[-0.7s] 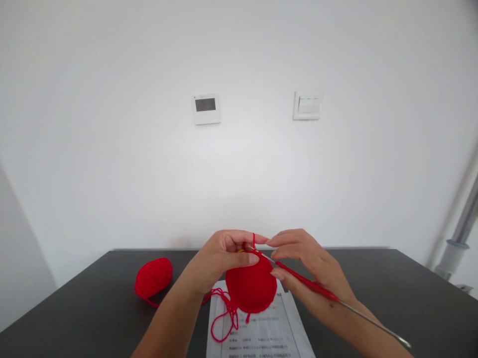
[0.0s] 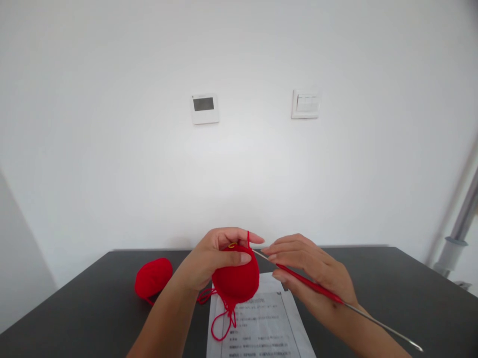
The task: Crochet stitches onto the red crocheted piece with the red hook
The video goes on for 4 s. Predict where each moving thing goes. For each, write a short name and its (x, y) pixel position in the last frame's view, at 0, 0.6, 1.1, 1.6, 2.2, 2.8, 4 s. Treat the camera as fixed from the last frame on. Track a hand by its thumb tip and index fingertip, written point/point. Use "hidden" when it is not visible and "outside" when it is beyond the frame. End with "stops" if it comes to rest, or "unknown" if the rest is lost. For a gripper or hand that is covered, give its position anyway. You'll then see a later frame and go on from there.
red crocheted piece: (236, 274) (225, 281) (222, 284) (223, 285) (231, 282) (234, 290) (254, 273)
red-handled crochet hook: (335, 297) (335, 298) (336, 296) (337, 292) (326, 273) (329, 277) (335, 290)
left hand: (255, 259)/(260, 244) (244, 267)/(253, 254) (242, 272)/(252, 259) (244, 277)/(254, 263) (251, 277)/(250, 272) (255, 278)/(251, 271) (257, 249)/(261, 244)
right hand: (275, 269)/(266, 265) (280, 279)/(267, 277) (281, 286)/(266, 280) (282, 285)/(271, 280) (284, 272)/(278, 279) (282, 267)/(277, 272) (280, 264)/(275, 262)

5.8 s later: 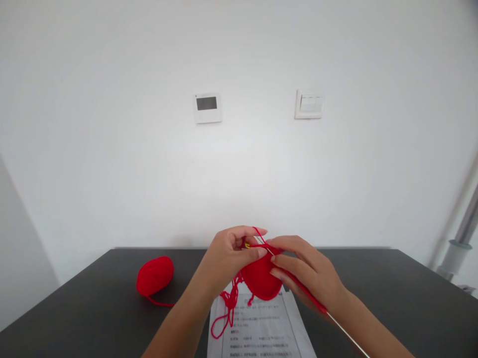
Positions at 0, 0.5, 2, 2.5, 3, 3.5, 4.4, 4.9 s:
red crocheted piece: (261, 273) (263, 263) (248, 278) (251, 276) (252, 263) (252, 259) (250, 282) (231, 280)
red-handled crochet hook: (317, 305) (300, 301) (329, 276) (327, 301) (324, 301) (308, 308) (322, 308) (339, 301)
left hand: (268, 249)/(268, 234) (264, 241)/(265, 227) (254, 258)/(260, 252) (260, 257)/(263, 255) (257, 234)/(253, 240) (258, 233)/(252, 236) (274, 270)/(277, 246) (254, 271)/(261, 251)
right hand: (277, 268)/(267, 262) (270, 256)/(263, 254) (279, 265)/(272, 267) (273, 272)/(264, 271) (277, 265)/(268, 265) (274, 266)/(263, 261) (270, 273)/(263, 273) (277, 278)/(271, 282)

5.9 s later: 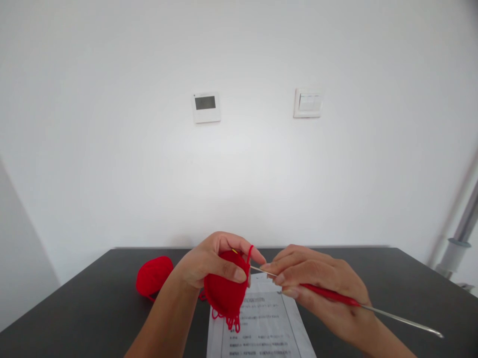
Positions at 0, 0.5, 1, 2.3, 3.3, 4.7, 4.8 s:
red crocheted piece: (226, 285) (225, 283) (232, 287) (252, 277) (253, 273) (255, 264) (260, 268)
red-handled crochet hook: (345, 299) (348, 303) (338, 290) (338, 287) (333, 291) (339, 307) (335, 305)
left hand: (246, 281)/(256, 261) (247, 279)/(258, 261) (255, 288)/(251, 274) (259, 253)/(259, 251) (249, 251)/(260, 256) (252, 252)/(263, 266) (255, 255)/(267, 270)
right hand: (286, 289)/(276, 293) (289, 289)/(275, 292) (284, 290)/(277, 291) (283, 261)/(272, 267) (280, 268)/(271, 273) (278, 276)/(267, 275) (276, 274)/(265, 273)

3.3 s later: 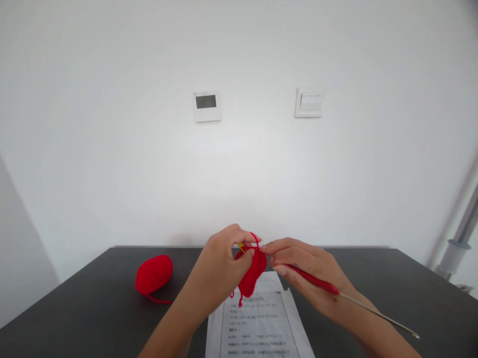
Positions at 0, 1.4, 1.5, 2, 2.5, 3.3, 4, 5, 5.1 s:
red crocheted piece: (251, 271) (253, 262) (258, 266) (261, 274) (263, 263) (249, 261) (244, 266) (253, 270) (253, 268)
red-handled crochet hook: (330, 288) (336, 305) (332, 303) (314, 307) (298, 300) (317, 275) (322, 275) (324, 296) (323, 295)
left hand: (248, 249)/(259, 254) (251, 250)/(262, 264) (253, 253)/(265, 268) (263, 248)/(266, 236) (266, 240)/(265, 226) (249, 240)/(260, 234) (247, 247)/(254, 245) (251, 241)/(259, 243) (248, 237)/(255, 240)
right hand: (278, 266)/(269, 271) (276, 274)/(265, 273) (274, 271)/(263, 271) (270, 267)/(261, 257) (270, 255)/(261, 251) (274, 256)/(262, 257) (274, 259)/(265, 265) stops

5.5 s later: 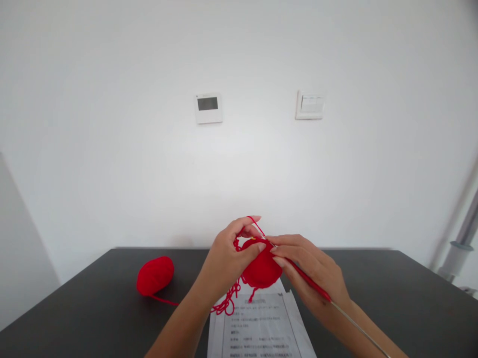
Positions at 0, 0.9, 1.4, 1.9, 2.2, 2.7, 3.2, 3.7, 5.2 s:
red crocheted piece: (261, 265) (256, 276) (246, 280) (228, 286) (227, 287) (225, 287) (224, 290) (227, 287) (249, 279)
red-handled crochet hook: (326, 295) (329, 299) (329, 306) (343, 302) (332, 312) (338, 303) (341, 302) (344, 287) (335, 283)
left hand: (261, 241)/(262, 223) (261, 240)/(269, 233) (264, 262)/(268, 228) (251, 267)/(266, 240) (247, 269)/(264, 244) (248, 273)/(265, 247) (245, 276)/(263, 252) (248, 280)/(264, 256) (257, 254)/(263, 237)
right hand: (279, 258)/(268, 257) (278, 268)/(269, 269) (277, 274)/(265, 273) (284, 283)/(270, 282) (283, 288)/(266, 288) (284, 286)/(269, 286) (284, 289)/(268, 289) (289, 288)/(276, 289) (278, 264)/(272, 267)

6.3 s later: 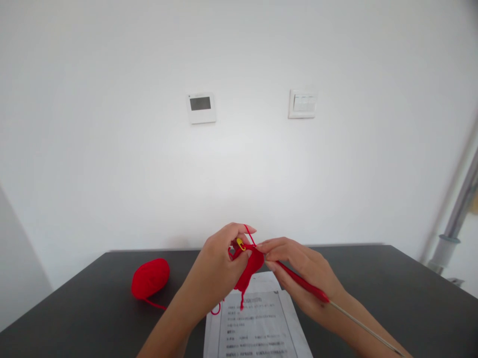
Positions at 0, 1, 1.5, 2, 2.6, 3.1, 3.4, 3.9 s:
red crocheted piece: (249, 266) (254, 268) (259, 268) (248, 259) (242, 266) (245, 283) (248, 278) (254, 275)
red-handled crochet hook: (323, 296) (310, 298) (296, 304) (310, 296) (327, 271) (324, 300) stops
left hand: (246, 248)/(255, 233) (253, 247)/(255, 227) (267, 246)/(263, 229) (247, 239)/(251, 221) (245, 247)/(254, 240) (256, 261)/(261, 247) (253, 252)/(259, 246) (258, 252)/(262, 231)
right hand: (272, 264)/(264, 267) (266, 262)/(260, 257) (267, 261)/(259, 256) (267, 259)/(258, 258) (276, 257)/(269, 263) (273, 275)/(259, 276) (270, 271)/(259, 270) (271, 265)/(260, 264)

